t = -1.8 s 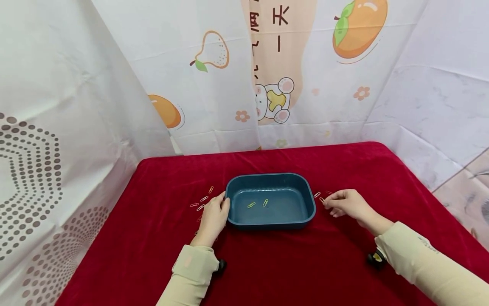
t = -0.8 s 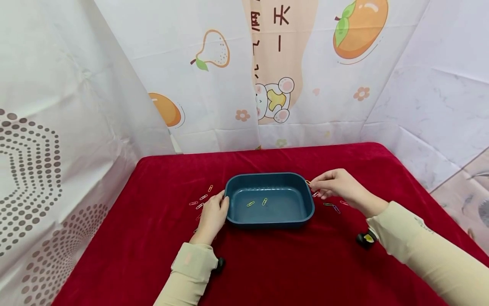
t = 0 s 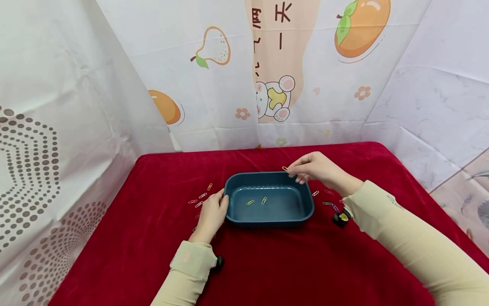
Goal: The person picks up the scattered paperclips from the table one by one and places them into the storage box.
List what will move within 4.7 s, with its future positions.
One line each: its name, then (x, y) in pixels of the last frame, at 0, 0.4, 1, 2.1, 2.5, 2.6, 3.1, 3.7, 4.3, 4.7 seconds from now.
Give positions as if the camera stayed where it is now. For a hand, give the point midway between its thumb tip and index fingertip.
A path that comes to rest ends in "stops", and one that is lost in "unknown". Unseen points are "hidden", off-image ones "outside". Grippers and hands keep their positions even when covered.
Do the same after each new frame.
yellow paperclip: (285, 168) (273, 170) (261, 173) (252, 186) (252, 188) (252, 189) (258, 202) stops
right hand: (288, 170) (275, 171) (262, 174) (253, 188) (253, 190) (253, 191) (254, 189) (258, 176) (279, 173) (293, 175)

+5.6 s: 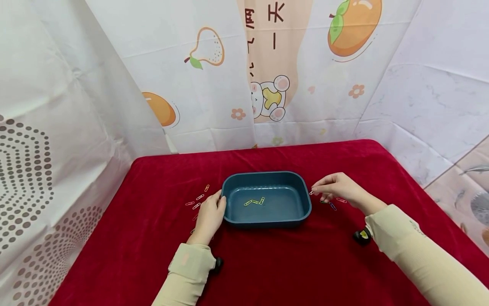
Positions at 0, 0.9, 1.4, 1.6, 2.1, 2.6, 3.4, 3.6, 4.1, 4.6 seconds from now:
blue paperclip: (333, 207) (333, 207) (333, 207) (333, 207) (332, 206) (331, 205) (327, 195) (324, 189) (312, 180) (293, 177)
right hand: (314, 189) (330, 203) (334, 208) (334, 209) (334, 211) (335, 211) (329, 199) (326, 193) (313, 183) (295, 179)

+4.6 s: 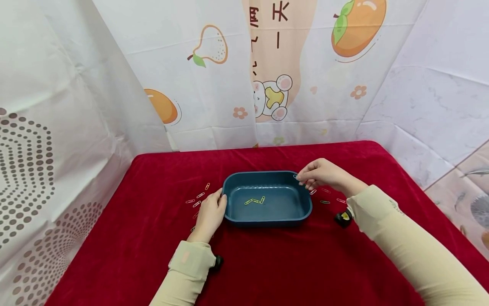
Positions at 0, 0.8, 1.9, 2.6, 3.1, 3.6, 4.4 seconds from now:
blue paperclip: (295, 177) (275, 173) (255, 180) (254, 183) (251, 202) stops
right hand: (296, 179) (276, 175) (256, 182) (254, 185) (255, 184) (258, 171) (284, 165)

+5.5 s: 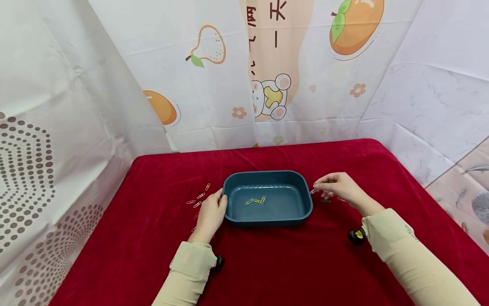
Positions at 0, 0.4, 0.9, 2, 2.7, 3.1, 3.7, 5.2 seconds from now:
green paperclip: (325, 201) (325, 201) (325, 201) (324, 201) (324, 200) (323, 194) (314, 181) (275, 173)
right hand: (315, 186) (321, 191) (326, 199) (325, 205) (325, 204) (324, 197) (316, 183) (276, 174)

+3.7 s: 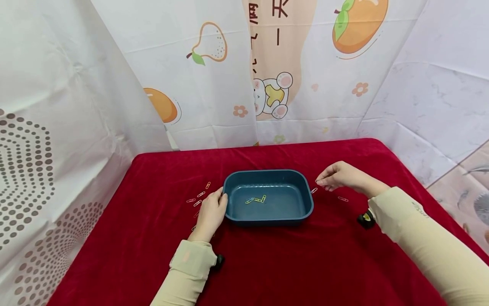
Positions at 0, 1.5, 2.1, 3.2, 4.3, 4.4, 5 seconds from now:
green paperclip: (316, 181) (276, 172) (268, 176) (261, 182) (264, 196) stops
right hand: (317, 183) (277, 173) (268, 177) (261, 184) (262, 178) (263, 175) (274, 165)

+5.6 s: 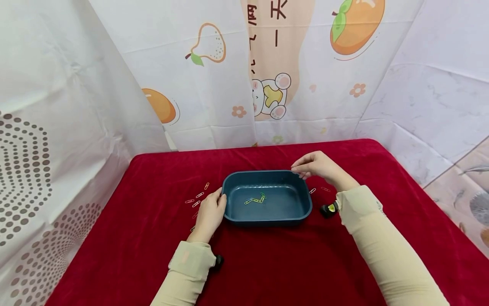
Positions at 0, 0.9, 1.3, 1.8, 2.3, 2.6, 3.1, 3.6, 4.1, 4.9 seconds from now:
pink paperclip: (341, 199) (341, 199) (341, 199) (341, 199) (341, 199) (340, 198) (339, 198) (339, 198) (335, 191) (311, 179)
right hand: (292, 169) (314, 181) (323, 186) (334, 195) (339, 201) (340, 201) (339, 203) (340, 202) (336, 193) (311, 179)

